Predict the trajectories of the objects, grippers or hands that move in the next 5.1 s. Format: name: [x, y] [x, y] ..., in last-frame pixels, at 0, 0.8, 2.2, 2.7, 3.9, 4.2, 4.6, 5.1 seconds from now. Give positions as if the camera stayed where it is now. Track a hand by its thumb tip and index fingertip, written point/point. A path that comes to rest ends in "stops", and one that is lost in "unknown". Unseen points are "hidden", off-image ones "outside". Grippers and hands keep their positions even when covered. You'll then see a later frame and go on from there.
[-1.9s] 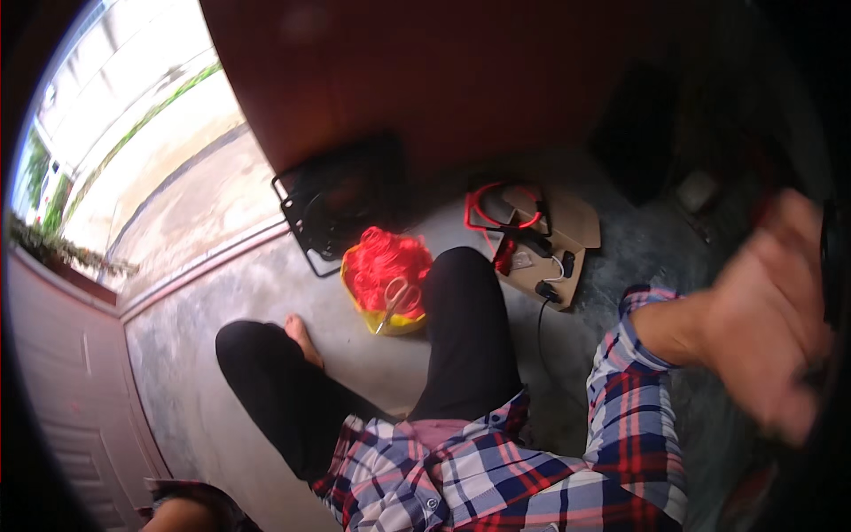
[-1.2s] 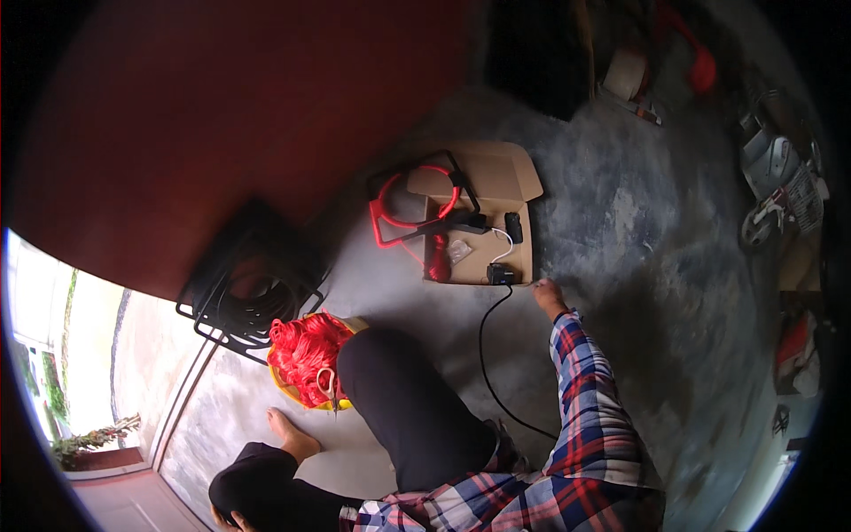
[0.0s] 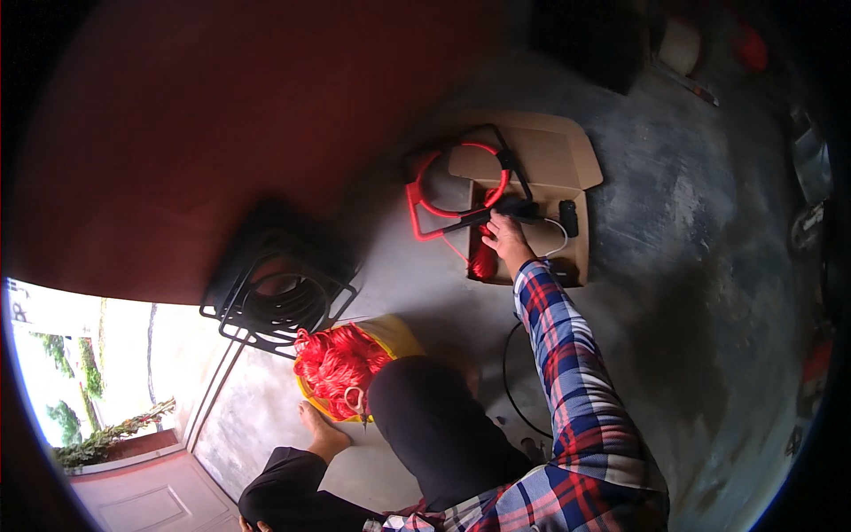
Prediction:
open cardboard box: [539, 213] [539, 213] [539, 213] [539, 213] [554, 224] [611, 277] [666, 305] [641, 348]
black frame with red-wrapped ring: [461, 184] [454, 171] [356, 189] [251, 277] [210, 437] [206, 406] [252, 423] [217, 446]
small bundle of red cord: [484, 258] [484, 258] hidden [420, 354] [470, 374] stops
left hand: [300, 410]/[296, 413] [309, 418]/[314, 420] [287, 468]/[240, 442] [321, 403]/[303, 407] [356, 428]/[332, 403] [369, 426]/[339, 399] [292, 477]/[282, 459] [244, 510]/[235, 492]
right hand: [492, 207]/[491, 211] [477, 182]/[476, 188] [429, 277]/[419, 277] [407, 427]/[389, 419] [597, 278]/[598, 283] [611, 345]/[613, 346] [615, 378]/[617, 380] [612, 420]/[617, 420]

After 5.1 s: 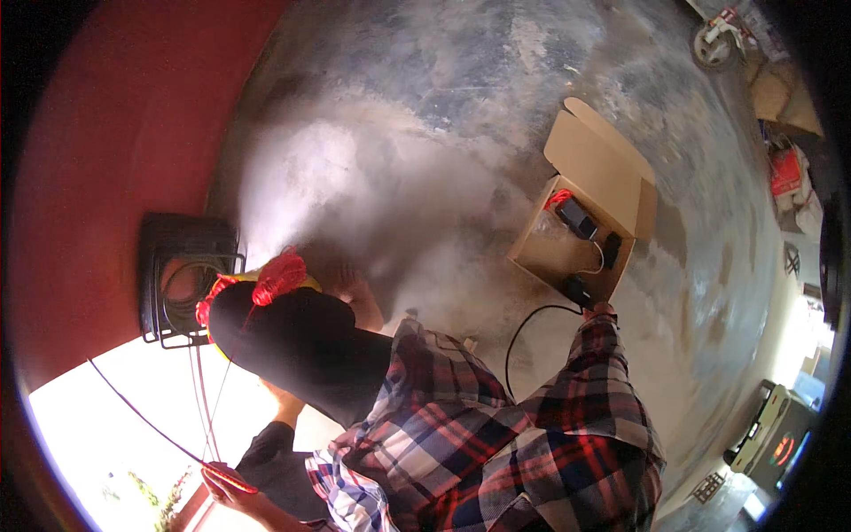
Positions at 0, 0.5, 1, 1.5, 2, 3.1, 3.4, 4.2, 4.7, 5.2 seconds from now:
open cardboard box: [585, 219] [571, 208] [595, 213] stops
black frame with red-wrapped ring: [179, 426] [198, 497] [222, 509] [246, 500] [242, 499] [249, 504] [250, 506] [244, 504] [233, 498] [234, 501]
yellow bag of red cord: [217, 306] [217, 306] [217, 306] [217, 306] [251, 306] [199, 319] [182, 336] stops
left hand: [208, 475]/[203, 463] [221, 504]/[230, 495] [263, 512]/[284, 511] [280, 497]/[301, 498] [278, 501]/[300, 504] [276, 490]/[291, 490] [276, 492]/[292, 490] [279, 502]/[295, 501] [274, 504]/[289, 502] [272, 502]/[290, 501]
right hand: [577, 306]/[586, 305] [596, 251]/[600, 251] [344, 133]/[342, 123] [234, 239]/[240, 232] [276, 244]/[282, 233] [202, 288]/[204, 276] [187, 348]/[187, 331] [276, 399]/[257, 380] [277, 391]/[273, 354] [280, 374]/[280, 342]

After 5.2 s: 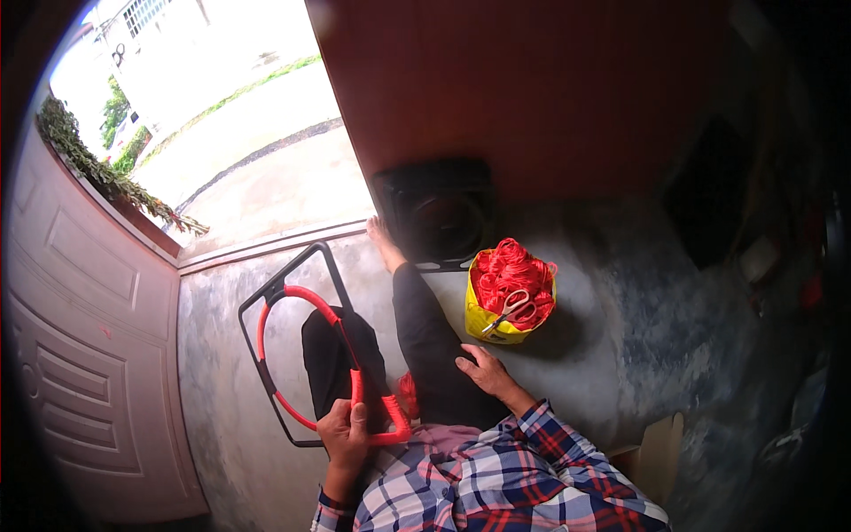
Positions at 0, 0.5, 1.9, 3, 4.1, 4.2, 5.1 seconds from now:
black frame with red-wrapped ring: [310, 354] [305, 327] [255, 350] [310, 339] [405, 311] [416, 307] [429, 304]
small bundle of red cord: [408, 394] [408, 394] [427, 421] [423, 384] [556, 384] [545, 384] [505, 371]
left hand: [362, 403]/[359, 415] [350, 372]/[348, 381] [291, 369]/[299, 381] [373, 381]/[360, 392] [438, 346]/[425, 356] [440, 346]/[427, 355] [496, 396]/[490, 356]
right hand: [458, 361]/[464, 345] [465, 361]/[471, 346] [445, 432]/[428, 417] [398, 373]/[398, 380] [565, 342]/[557, 356] [554, 344]/[546, 356] [517, 353]/[493, 344]

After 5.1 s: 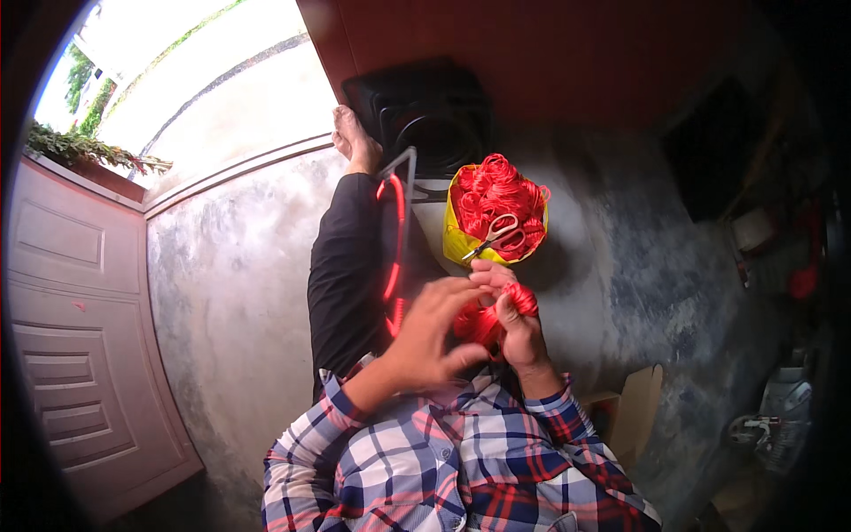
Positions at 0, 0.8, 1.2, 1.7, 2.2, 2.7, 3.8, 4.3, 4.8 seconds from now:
black frame with red-wrapped ring: [396, 242] [396, 242] [396, 242] [406, 223] [412, 233] [428, 251] [418, 244] stops
small bundle of red cord: [492, 315] [352, 300] [389, 283] [434, 277] [587, 308] [484, 313] [502, 333] [440, 287] [601, 303]
left hand: [480, 342]/[474, 294] [342, 299]/[366, 272] [368, 283]/[378, 263] [415, 297]/[414, 274] [430, 278]/[435, 259] [445, 304]/[446, 281] [437, 280]/[435, 284] [408, 274]/[399, 278] [430, 289]/[420, 290]
right hand: [507, 295]/[478, 279] [466, 305]/[454, 315] [475, 260]/[470, 259] [432, 289]/[433, 269] [624, 307]/[615, 291] [477, 305]/[470, 296] [496, 339]/[492, 324] [442, 303]/[446, 276] [635, 269]/[613, 257]

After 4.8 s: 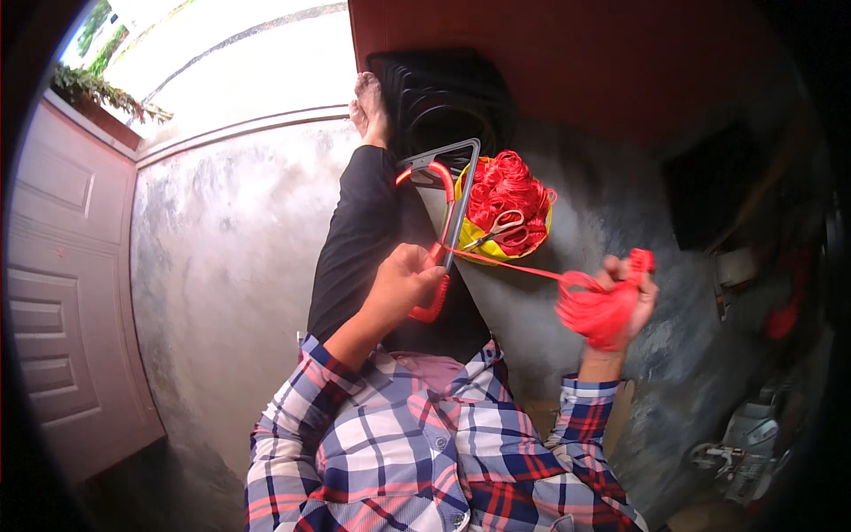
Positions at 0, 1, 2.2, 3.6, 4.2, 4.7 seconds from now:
small bundle of red cord: [602, 301] [519, 322] [467, 259] [508, 327] [516, 322] [504, 328]
left hand: [438, 267]/[428, 267] [438, 264]/[439, 257] [428, 263]/[429, 243] [444, 272]/[441, 249] [535, 523]/[561, 495] outside
right hand: [636, 272]/[618, 259] [513, 302]/[514, 305] [462, 267]/[467, 253] [503, 308]/[506, 300] [516, 296]/[516, 290] [503, 301]/[504, 295]

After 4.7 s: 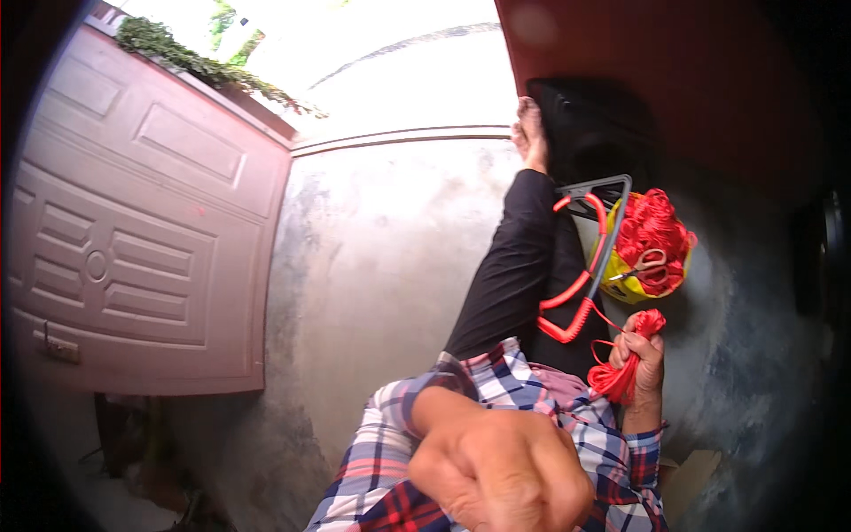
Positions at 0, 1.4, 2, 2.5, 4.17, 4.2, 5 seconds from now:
small bundle of red cord: [625, 359] [628, 357] [703, 366] [602, 372] [644, 356] [644, 356] [616, 367]
left hand: outside [575, 507]/[560, 495] [490, 305]/[480, 276] [542, 405]/[541, 398] [522, 436]/[537, 419] [521, 449]/[537, 434] [497, 495]/[493, 479]
right hand: [629, 333]/[631, 328] [635, 334]/[636, 327] [717, 340]/[712, 335] [582, 373]/[585, 367] [624, 342]/[629, 337] [625, 341]/[629, 337] [593, 363]/[597, 356]

